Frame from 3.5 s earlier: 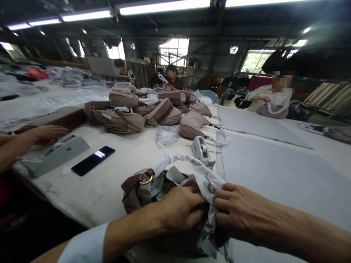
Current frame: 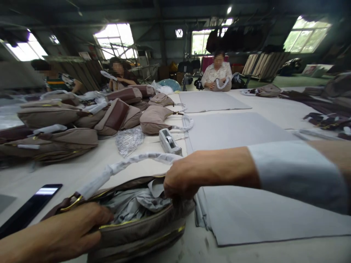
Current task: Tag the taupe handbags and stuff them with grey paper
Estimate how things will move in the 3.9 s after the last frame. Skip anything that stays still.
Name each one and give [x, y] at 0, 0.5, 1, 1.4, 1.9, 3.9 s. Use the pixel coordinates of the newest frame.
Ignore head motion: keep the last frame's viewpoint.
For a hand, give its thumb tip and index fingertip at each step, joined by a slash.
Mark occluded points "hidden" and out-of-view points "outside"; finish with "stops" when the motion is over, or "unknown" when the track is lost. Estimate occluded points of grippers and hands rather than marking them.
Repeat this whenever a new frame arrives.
taupe handbag with white-wrapped handle: [137, 223] [126, 223] [142, 222] [139, 216] [147, 214] [135, 184]
crumpled grey stuffing paper: [134, 203] [109, 216] [113, 216] [119, 216] [119, 216] hidden
right hand: [178, 194]/[173, 194] [182, 215]/[182, 193] [193, 180]/[188, 174] [195, 181]/[190, 173] [190, 182]/[185, 182] [158, 224]/[146, 217]

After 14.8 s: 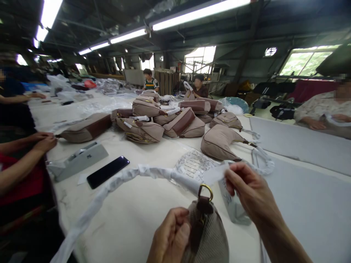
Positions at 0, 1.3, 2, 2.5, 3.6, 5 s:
taupe handbag with white-wrapped handle: [206, 234] outside outside outside outside outside
small white wrapping strip: [215, 174] [200, 261] [210, 254] [214, 247] [215, 226] [208, 229]
left hand: [178, 218]/[188, 216] outside [210, 261]/[214, 253] [207, 254]/[215, 244] [221, 229]/[225, 237] [215, 231]/[217, 227]
right hand: [222, 173]/[222, 175] [228, 231]/[215, 226] [234, 233]/[224, 229] [236, 232]/[227, 231] [243, 234]/[223, 219] [228, 224]/[219, 224]

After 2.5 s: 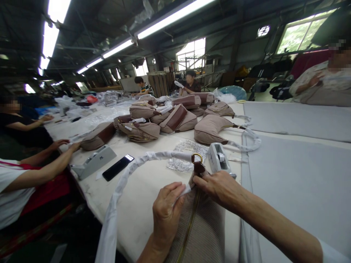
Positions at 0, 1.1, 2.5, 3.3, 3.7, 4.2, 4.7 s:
taupe handbag with white-wrapped handle: [202, 226] [199, 219] [202, 217] [200, 221] [199, 221] [203, 212] [202, 212]
small white wrapping strip: [185, 190] [187, 180] [184, 183] [183, 186] [182, 185] [186, 186] [186, 186]
left hand: [182, 195]/[186, 188] [191, 180]/[194, 185] [188, 182]/[190, 181] [184, 185]/[188, 179] [189, 183]/[189, 184] [191, 184]/[191, 190] [190, 184]/[190, 189]
right hand: [204, 183]/[199, 184] [205, 181]/[193, 175] [198, 179]/[193, 181] [196, 180]/[194, 180] [197, 180]/[192, 180] [235, 168]/[235, 171] [234, 174]/[241, 178]

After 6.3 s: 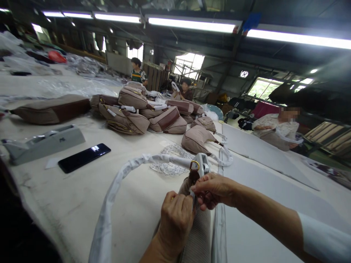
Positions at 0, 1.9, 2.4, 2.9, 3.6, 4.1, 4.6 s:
taupe handbag with white-wrapped handle: [197, 230] hidden hidden [188, 207] [199, 239] [194, 244] [193, 240]
small white wrapping strip: [192, 194] hidden hidden [187, 201] [192, 204] [180, 212] [179, 215]

